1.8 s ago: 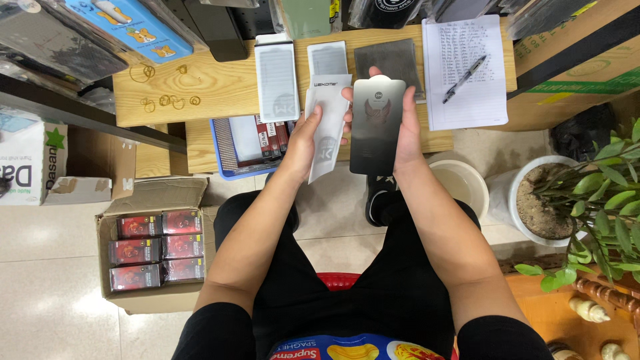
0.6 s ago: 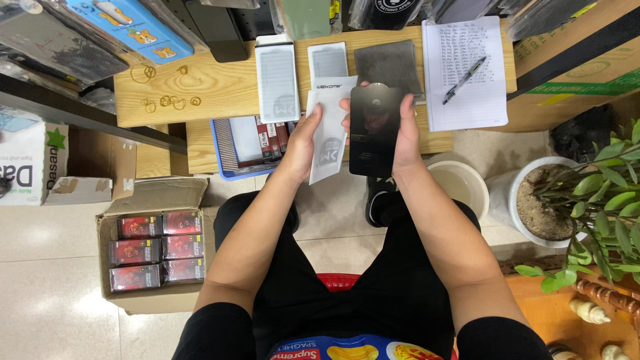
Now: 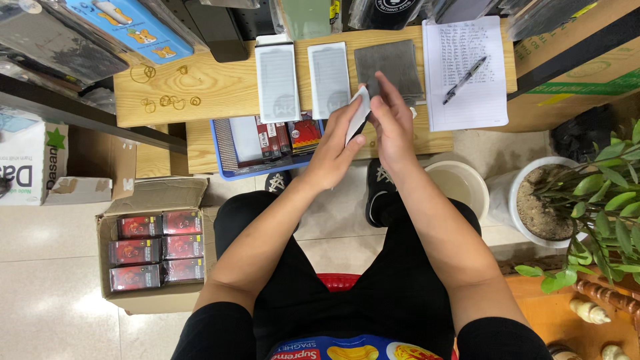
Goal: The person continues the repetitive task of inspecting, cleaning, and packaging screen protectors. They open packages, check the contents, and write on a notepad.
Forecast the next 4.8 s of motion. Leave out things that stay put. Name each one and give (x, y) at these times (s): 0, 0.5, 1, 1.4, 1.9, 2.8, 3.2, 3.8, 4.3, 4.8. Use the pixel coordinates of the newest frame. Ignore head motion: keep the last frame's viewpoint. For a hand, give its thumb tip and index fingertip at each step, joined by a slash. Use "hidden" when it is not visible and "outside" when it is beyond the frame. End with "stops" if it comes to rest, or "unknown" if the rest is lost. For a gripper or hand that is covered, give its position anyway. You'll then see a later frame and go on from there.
black screen protector with eagle logo: (364, 122) (348, 117) (349, 122) (349, 121) (366, 139) (389, 129) (407, 113) (396, 114) (354, 120) hidden
white paper sleeve: (357, 115) (330, 146) (331, 148) (331, 148) (344, 161) (338, 153) (336, 173) (346, 182) (347, 166) (334, 153)
left hand: (365, 135)/(362, 97) (327, 113)/(362, 117) (328, 116)/(364, 123) (331, 118)/(364, 124) (345, 134)/(382, 140) (349, 131)/(347, 118) (356, 145)/(357, 147) (368, 162)/(374, 161) (353, 131)/(355, 130) (339, 119)/(340, 118)
right hand: (377, 105)/(381, 81) (378, 110)/(382, 81) (378, 117)/(383, 84) (377, 115)/(383, 82) (403, 116)/(371, 80) (424, 87)/(382, 77) (457, 74)/(414, 56) (442, 76)/(397, 58) (370, 107)/(347, 100) (340, 141)/(337, 115)

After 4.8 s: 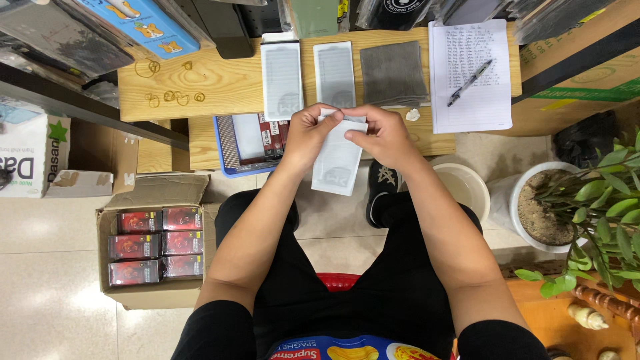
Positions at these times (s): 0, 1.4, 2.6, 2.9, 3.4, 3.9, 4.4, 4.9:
white paper sleeve: (339, 152) (330, 103) (365, 135) (349, 116) (320, 96) (282, 87) stops
left hand: (345, 118)/(345, 117) (311, 104)/(317, 117) (362, 132)/(356, 144) (338, 110)/(339, 123) (302, 94)/(310, 104) (272, 80)/(271, 89) (275, 81)/(264, 84) (285, 80)/(261, 72)
right hand: (345, 140)/(343, 114) (326, 150)/(327, 160) (377, 99)/(383, 104) (370, 101)/(372, 105) (334, 143)/(334, 151) (347, 131)/(347, 144) (341, 113)/(360, 118) (352, 110)/(361, 114)

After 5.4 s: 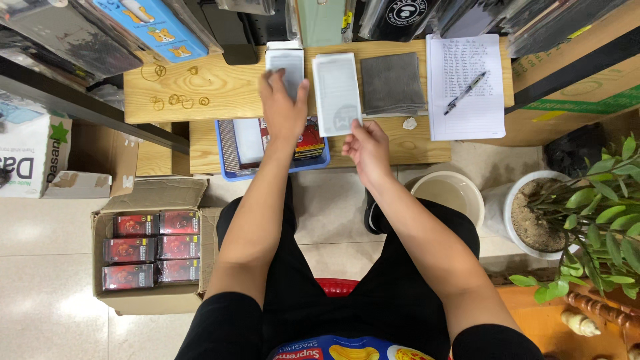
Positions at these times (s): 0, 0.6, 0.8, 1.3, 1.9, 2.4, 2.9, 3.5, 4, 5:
white paper sleeve: (337, 94) (288, 182) (267, 183) (230, 176) (316, 172) (326, 175) (402, 194) (409, 204) (417, 209) (406, 215)
black screen protector with eagle logo: hidden hidden hidden (316, 93) (326, 102) (330, 103) (375, 142) (373, 140) (389, 140) (397, 143)
left hand: (306, 86)/(286, 75) (288, 128)/(336, 127) (290, 120)/(337, 124) (291, 123)/(341, 133) (301, 129)/(350, 142) (303, 139)/(351, 153) (353, 160)/(372, 174) (350, 155)/(379, 177) (355, 163)/(387, 184) (362, 207)/(392, 187)
right hand: (354, 125)/(354, 134) (325, 178)/(331, 192) (321, 175)/(325, 186) (323, 175)/(322, 173) (325, 183)/(322, 178) (342, 179)/(337, 174) (385, 137)/(386, 135) (382, 137)/(382, 137) (416, 132)/(390, 109) (440, 112)/(401, 103)

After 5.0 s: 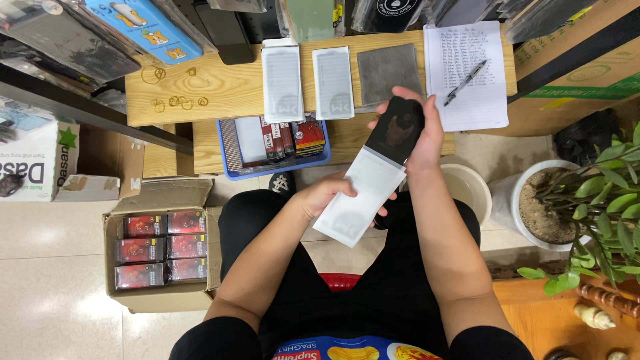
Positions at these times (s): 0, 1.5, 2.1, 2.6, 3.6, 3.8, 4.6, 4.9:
white paper sleeve: (361, 196) (326, 171) (294, 149) (312, 156) (301, 150) (312, 155) (328, 168) (322, 167)
black screen protector with eagle logo: (394, 135) (337, 158) (299, 129) (321, 142) (307, 130) (320, 139) (340, 158) (333, 153)
left hand: (360, 200)/(391, 179) (322, 145)/(348, 145) (275, 121)/(310, 113) (296, 124)/(334, 126) (285, 120)/(324, 117) (298, 121)/(333, 123) (326, 138)/(344, 137) (311, 129)/(348, 132)
right hand: (436, 102)/(397, 95) (355, 150)/(348, 109) (303, 215)/(284, 183) (319, 195)/(300, 166) (306, 209)/(285, 178) (316, 190)/(298, 159) (335, 164)/(329, 121) (349, 147)/(346, 105)

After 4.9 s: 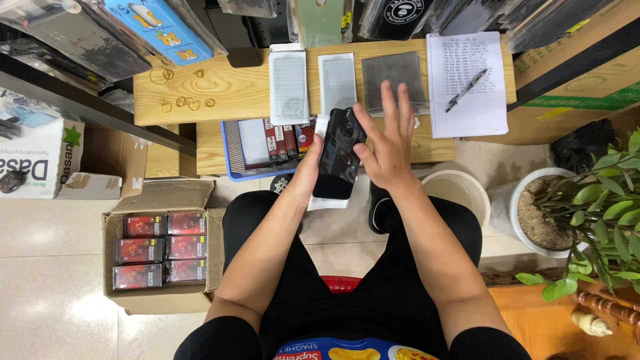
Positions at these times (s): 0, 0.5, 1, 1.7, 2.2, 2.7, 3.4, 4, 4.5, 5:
white paper sleeve: (328, 168) (329, 167) (320, 155) (294, 145) (294, 145) (297, 147) (311, 151) (329, 171) (327, 165) (323, 157)
black screen protector with eagle logo: (340, 154) (342, 155) (329, 143) (300, 129) (296, 127) (294, 126) (317, 139) (345, 164) (339, 157) (338, 148)
left hand: (319, 130)/(354, 134) (328, 140)/(357, 143) (309, 121)/(345, 124) (272, 119)/(316, 115) (266, 114)/(307, 109) (263, 114)/(309, 110) (294, 117)/(335, 120) (336, 136)/(360, 144) (319, 137)/(350, 140) (315, 127)/(328, 129)
right hand: (356, 148)/(355, 107) (348, 157)/(346, 114) (321, 190)/(309, 152) (314, 211)/(295, 178) (312, 211)/(296, 178) (322, 200)/(307, 167) (319, 215)/(298, 182) (355, 170)/(347, 123) (364, 150)/(364, 107) (354, 155)/(359, 112)

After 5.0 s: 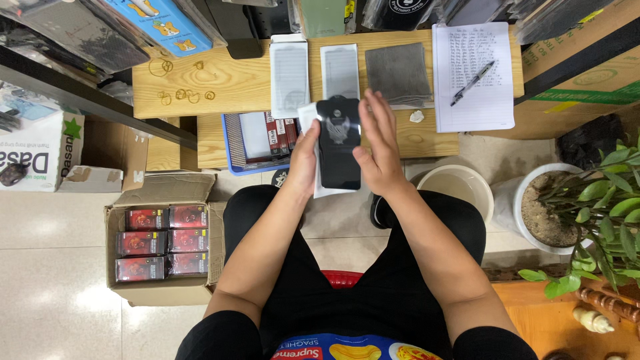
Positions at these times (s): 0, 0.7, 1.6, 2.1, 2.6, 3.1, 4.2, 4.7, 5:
white paper sleeve: (324, 152) (294, 132) (291, 129) (320, 140) (344, 148) (331, 139) (330, 155) (332, 156) (321, 146)
black screen protector with eagle logo: (339, 143) (299, 117) (302, 114) (334, 125) (363, 148) (378, 136) (373, 147) (375, 147) (380, 146)
left hand: (316, 122)/(329, 124) (271, 105)/(314, 98) (283, 101)/(296, 96) (335, 141)/(317, 101) (371, 193)/(356, 111) (354, 148)/(337, 106) (346, 142)/(347, 132) (350, 140)/(352, 130) (346, 146)/(340, 125)
right hand: (356, 150)/(361, 106) (340, 171)/(327, 139) (326, 205)/(309, 169) (351, 181)/(329, 151) (394, 141)/(377, 106) (410, 111)/(388, 89) (411, 117)/(364, 105) (415, 119)/(366, 106) (421, 120)/(371, 104)

